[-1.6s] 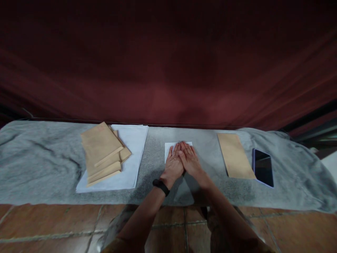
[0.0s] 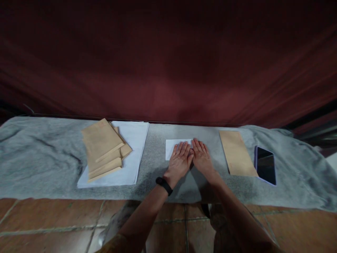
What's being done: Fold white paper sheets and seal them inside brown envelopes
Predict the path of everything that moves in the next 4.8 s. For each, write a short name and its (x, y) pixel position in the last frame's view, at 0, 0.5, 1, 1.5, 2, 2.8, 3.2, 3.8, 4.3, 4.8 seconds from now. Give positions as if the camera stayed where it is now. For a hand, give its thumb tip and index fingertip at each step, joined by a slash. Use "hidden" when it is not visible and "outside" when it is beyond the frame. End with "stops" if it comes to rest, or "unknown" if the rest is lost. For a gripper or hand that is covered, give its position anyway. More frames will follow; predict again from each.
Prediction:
left hand: (191, 156)/(190, 147) (187, 153)/(180, 141) (179, 153)/(174, 142) (177, 154)/(174, 142) (177, 152)/(170, 142) (192, 160)/(190, 148) (192, 154)/(186, 142) (182, 153)/(173, 141) (178, 154)/(177, 142) (180, 155)/(178, 143)
right hand: (192, 151)/(192, 142) (192, 151)/(193, 142) (186, 152)/(185, 142) (181, 154)/(182, 143) (186, 153)/(189, 142) (193, 154)/(192, 144) (195, 154)/(193, 144) (196, 153)/(196, 143) (181, 155)/(180, 146) (183, 153)/(184, 143)

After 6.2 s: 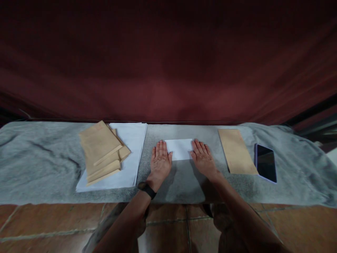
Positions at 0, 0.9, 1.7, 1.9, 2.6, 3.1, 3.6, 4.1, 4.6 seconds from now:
left hand: (169, 153)/(165, 143) (174, 155)/(170, 142) (181, 166)/(181, 151) (180, 165)/(177, 151) (177, 158)/(171, 146) (195, 161)/(190, 148) (190, 154)/(181, 142) (183, 153)/(172, 142) (177, 153)/(173, 142)
right hand: (192, 153)/(193, 143) (195, 151)/(196, 142) (181, 164)/(184, 150) (183, 163)/(185, 150) (186, 161)/(190, 148) (192, 161)/(188, 151) (191, 162)/(187, 151) (190, 159)/(190, 148) (181, 156)/(180, 145)

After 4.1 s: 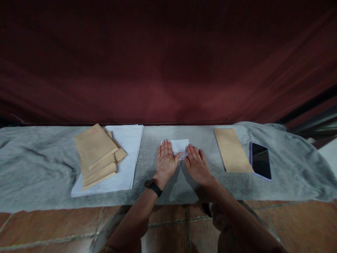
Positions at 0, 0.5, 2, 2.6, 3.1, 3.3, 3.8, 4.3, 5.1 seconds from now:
brown envelope: (96, 146) (96, 146) (96, 146) (96, 146) (93, 146) (93, 146) (126, 147) (144, 149) (160, 155)
left hand: (179, 153)/(169, 143) (174, 154)/(169, 143) (174, 154)/(166, 144) (163, 154)/(158, 145) (114, 153)/(113, 147) (104, 159)/(105, 159) (150, 155)/(151, 153) (168, 160)/(172, 157) (169, 170)/(167, 142)
right hand: (186, 159)/(187, 148) (177, 156)/(177, 146) (186, 152)/(188, 141) (192, 150)/(193, 141) (189, 151)/(191, 140) (189, 151)/(189, 139) (174, 156)/(170, 148) (169, 154)/(163, 154) (182, 154)/(179, 153)

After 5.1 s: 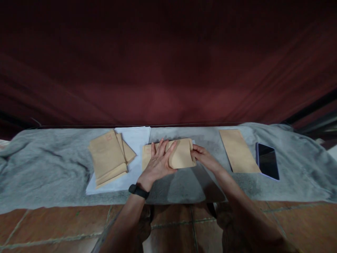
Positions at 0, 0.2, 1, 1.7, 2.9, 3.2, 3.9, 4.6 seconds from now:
brown envelope: (168, 155) (170, 156) (171, 157) (173, 159) (188, 169) (179, 162) (151, 142) (152, 143)
left hand: (176, 170)/(174, 142) (176, 169)/(176, 143) (177, 169)/(178, 145) (178, 174)/(181, 148) (181, 182)/(188, 156) (176, 174)/(181, 149) (155, 152)/(141, 130) (155, 153)/(143, 131)

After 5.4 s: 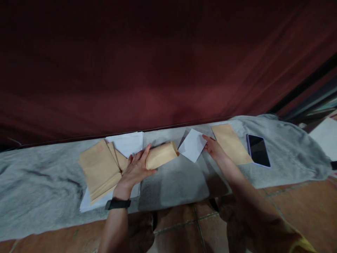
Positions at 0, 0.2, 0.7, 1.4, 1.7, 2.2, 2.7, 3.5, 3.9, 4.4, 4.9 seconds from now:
folded white paper: (192, 145) (194, 149) (188, 138) (197, 143) (194, 140) (195, 140) hidden hidden hidden hidden hidden
brown envelope: (155, 158) (156, 160) (156, 160) (160, 155) (166, 155) (167, 155) (172, 142) (168, 144) (169, 143) (173, 133) (173, 138)
left hand: (154, 169)/(149, 145) (155, 170)/(150, 147) (155, 170)/(149, 147) (158, 166)/(152, 143) (165, 167)/(160, 143) (165, 165)/(161, 143) (165, 154)/(151, 139) (172, 156)/(169, 154) (177, 161)/(171, 153) (173, 158)/(170, 151) (169, 160)/(168, 158)
right hand: (202, 137)/(202, 138) (201, 144)/(202, 142) (197, 141)/(197, 140) (193, 146)/(193, 149) (185, 149)/(181, 152) (186, 150)/(185, 146) (191, 148)/(190, 147) (184, 153)/(183, 153) (183, 155)/(184, 156) (186, 151)/(186, 152) (186, 155)/(183, 155)

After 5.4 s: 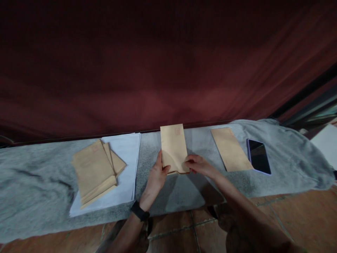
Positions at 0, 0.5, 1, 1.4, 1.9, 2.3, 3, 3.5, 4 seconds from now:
brown envelope: (174, 148) (176, 157) stops
left hand: (170, 167)/(164, 153) (170, 173)/(169, 162) (181, 162)/(181, 151) (181, 149)/(180, 139) (185, 155)/(185, 145) (189, 165)/(188, 153) (194, 190)/(193, 175) (185, 190)/(193, 179) (182, 189)/(192, 180)
right hand: (186, 165)/(187, 168) (187, 169)/(192, 176) (188, 169)/(187, 169) (188, 171)/(188, 170) (188, 169)/(187, 170) (191, 170)/(190, 174) (180, 160)/(177, 150) (178, 151)/(178, 140) (180, 165)/(176, 154)

